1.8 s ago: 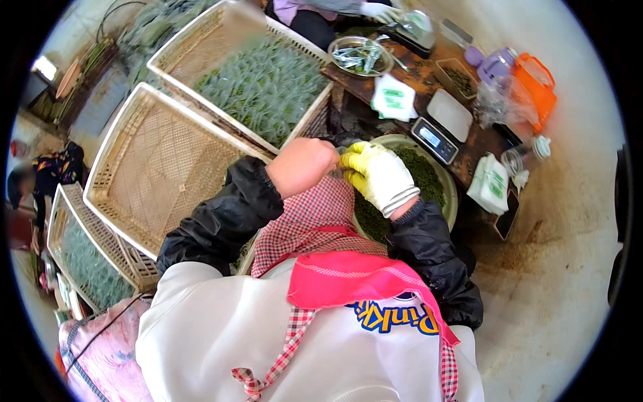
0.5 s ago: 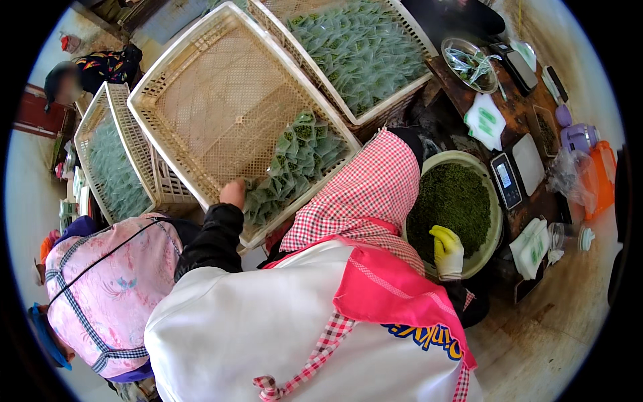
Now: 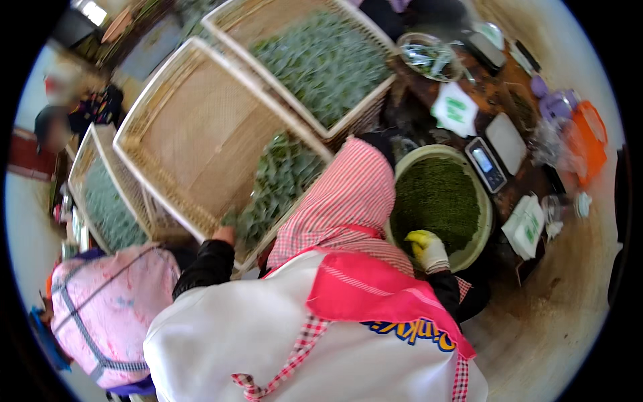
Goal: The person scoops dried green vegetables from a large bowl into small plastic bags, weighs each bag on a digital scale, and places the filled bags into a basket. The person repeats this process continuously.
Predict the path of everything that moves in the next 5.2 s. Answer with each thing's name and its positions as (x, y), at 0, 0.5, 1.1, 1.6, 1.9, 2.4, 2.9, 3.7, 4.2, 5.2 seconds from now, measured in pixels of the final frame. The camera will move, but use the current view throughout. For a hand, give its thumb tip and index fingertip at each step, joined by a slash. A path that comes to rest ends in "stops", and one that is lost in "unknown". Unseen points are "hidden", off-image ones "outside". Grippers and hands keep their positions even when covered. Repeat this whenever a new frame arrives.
small clear plastic bag with green label: hidden hidden (457, 107) (434, 164) (439, 166) (430, 178) (419, 206) (424, 216) (427, 215) (427, 207)
left hand: (230, 232)/(230, 236) (425, 135)/(420, 130) (443, 128)/(436, 113) (431, 191)/(424, 182) (427, 200)/(430, 198) (429, 207)/(440, 206) (419, 200)/(423, 200) (425, 203)/(426, 203) (424, 201)/(429, 199) (422, 192)/(429, 193)
right hand: (415, 243)/(408, 238) (407, 242)/(401, 234) (402, 246)/(397, 239) (433, 190)/(430, 180) (433, 194)/(431, 186) (433, 201)/(436, 192) (422, 230)/(439, 215) (460, 208)/(472, 198) (461, 207)/(452, 196) (426, 224)/(430, 220)

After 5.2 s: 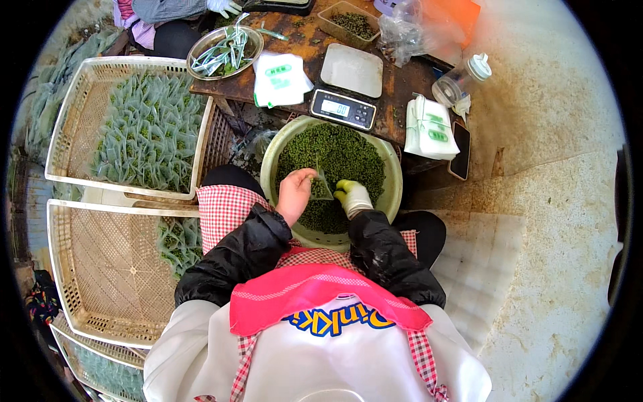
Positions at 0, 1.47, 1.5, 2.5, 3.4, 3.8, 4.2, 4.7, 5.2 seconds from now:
small clear plastic bag with green label: (320, 185) (327, 188) (327, 189) (329, 194) (319, 192) (315, 187) (343, 95) (351, 74) (351, 74)
left hand: (305, 176)/(313, 172) (316, 181)/(324, 178) (316, 181)/(324, 179) (324, 182)/(332, 184) (315, 179)/(320, 179) (311, 170)/(319, 173) (349, 82)/(355, 83) (319, 128)/(323, 123) (325, 184)/(327, 180)
right hand: (335, 193)/(336, 186) (330, 179)/(327, 167) (328, 182)/(325, 170) (342, 207)/(325, 197) (327, 197)/(321, 177) (376, 180)/(351, 170) (362, 163)/(354, 158) (357, 183)/(349, 176) (357, 188)/(347, 178)

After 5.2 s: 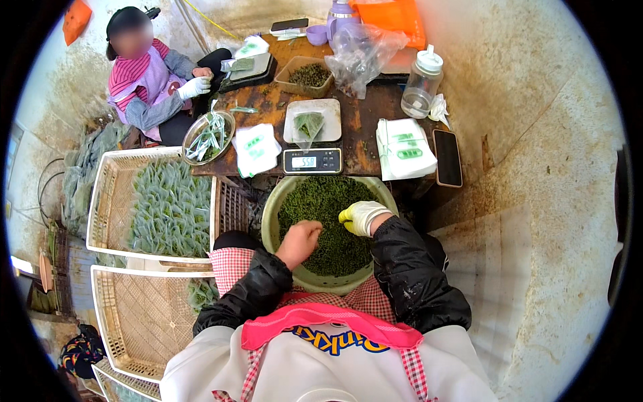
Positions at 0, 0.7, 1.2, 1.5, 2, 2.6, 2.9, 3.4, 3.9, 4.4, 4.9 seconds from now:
left hand: (317, 232)/(320, 228) (303, 136)/(303, 132) (298, 144)/(298, 141) (294, 178)/(293, 173) (313, 202)/(309, 190) (312, 196)/(311, 195) (301, 146)/(299, 141) (302, 138)/(299, 135) (295, 155)/(290, 150) (295, 141)/(293, 140) (299, 156)/(297, 156)
right hand: (352, 228)/(342, 221) (344, 228)/(335, 222) (344, 231)/(334, 224) (321, 212)/(318, 211) (320, 199)/(319, 196) (344, 182)/(346, 180) (334, 187)/(337, 181) (328, 193)/(332, 188) (339, 220)/(321, 211) (338, 224)/(325, 216) (322, 173)/(329, 152)

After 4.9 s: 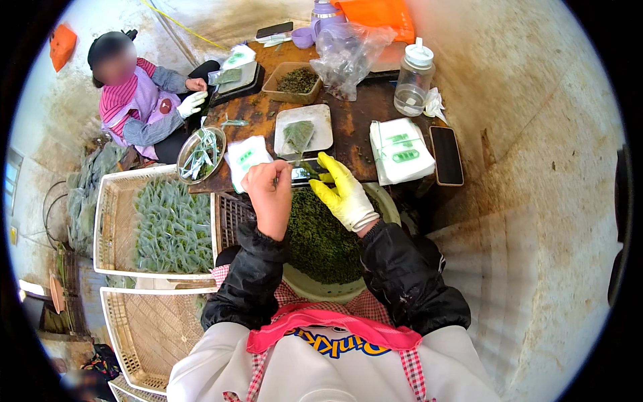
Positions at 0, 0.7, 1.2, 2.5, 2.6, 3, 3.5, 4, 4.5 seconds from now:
small clear plastic bag with green label: (298, 136) (298, 136) (298, 136) (298, 136) (298, 136) (298, 136) (298, 136) (308, 174) (258, 250)
left hand: (290, 170)/(287, 170) (285, 204)/(284, 204) (201, 169)/(195, 152) (292, 150)/(294, 142) (291, 163)/(292, 156) (274, 196)/(274, 189) (274, 180)/(279, 169) (300, 199)/(305, 187) (247, 270)/(243, 262)
right hand: (316, 184)/(321, 161) (329, 173)/(320, 174) (321, 178)/(310, 184) (337, 170)/(322, 172) (336, 171)/(321, 173) (336, 175)/(323, 180) (340, 173)/(329, 177) (324, 190)/(313, 170) (263, 260)/(254, 252)

